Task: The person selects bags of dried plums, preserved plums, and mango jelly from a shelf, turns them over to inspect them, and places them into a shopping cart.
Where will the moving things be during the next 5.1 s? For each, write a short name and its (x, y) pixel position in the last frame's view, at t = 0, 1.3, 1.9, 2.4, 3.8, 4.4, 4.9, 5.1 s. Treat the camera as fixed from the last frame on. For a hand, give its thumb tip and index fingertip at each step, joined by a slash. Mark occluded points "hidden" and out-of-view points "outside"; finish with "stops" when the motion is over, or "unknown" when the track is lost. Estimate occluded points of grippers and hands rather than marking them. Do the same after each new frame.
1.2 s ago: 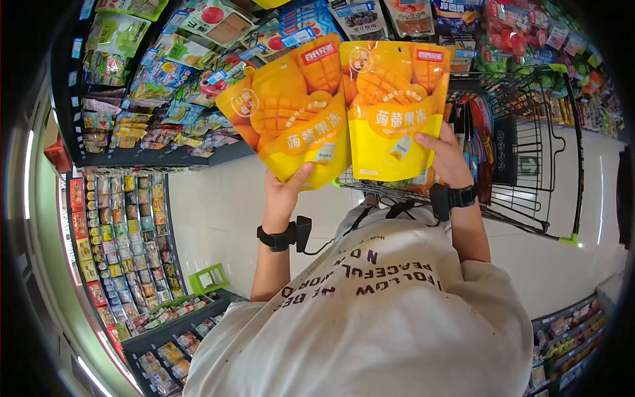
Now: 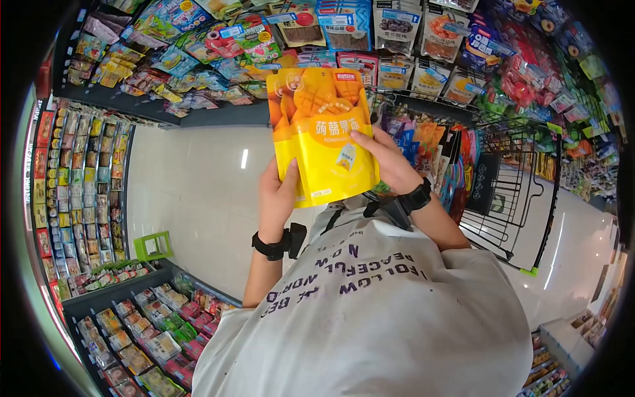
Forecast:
yellow mango jelly pouch: (281, 134) (259, 115) (338, 131) (307, 130) (304, 114) (311, 116) (321, 117) (316, 122)
yellow mango jelly pouch: (327, 134) (309, 111) (396, 109) (377, 124) (392, 113) (375, 121) (381, 128) (379, 129)
left hand: (295, 161)/(297, 153) (303, 162)/(292, 146) (329, 175)/(328, 136) (287, 155)/(295, 147) (282, 145)/(281, 132) (314, 146)/(305, 134) (336, 167)/(325, 143) (330, 157)/(322, 138)
right hand: (355, 133)/(348, 129) (340, 169)/(358, 113) (371, 157)/(356, 133) (379, 147)/(364, 131) (410, 138)/(396, 123) (396, 138)/(382, 124) (405, 143)/(389, 123) (407, 144)/(391, 122)

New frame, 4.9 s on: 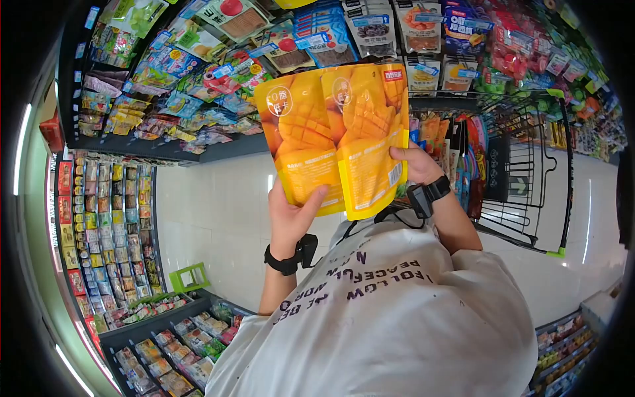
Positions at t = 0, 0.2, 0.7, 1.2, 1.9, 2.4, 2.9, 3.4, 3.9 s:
yellow mango jelly pouch: (300, 144) (299, 148) (322, 157) (305, 149) (361, 160) (355, 156) (358, 156) (349, 173) hidden
yellow mango jelly pouch: (367, 139) (362, 142) (371, 146) (322, 141) (365, 155) (352, 151) (358, 151) hidden hidden
left hand: (322, 187)/(308, 167) (317, 178)/(308, 162) (317, 175)/(317, 157) (331, 174)/(324, 159) (343, 187)/(352, 157) (341, 185)/(342, 155) (344, 178)/(345, 154) (345, 171)/(344, 169) (335, 167)/(335, 172)
right hand: (392, 149)/(375, 133) (391, 150)/(374, 132) (385, 147)/(372, 145) (356, 151)/(364, 117) (395, 139)/(373, 148) (367, 155)/(361, 150) (375, 161)/(372, 161) (351, 177)/(356, 176) (353, 171)/(357, 174)

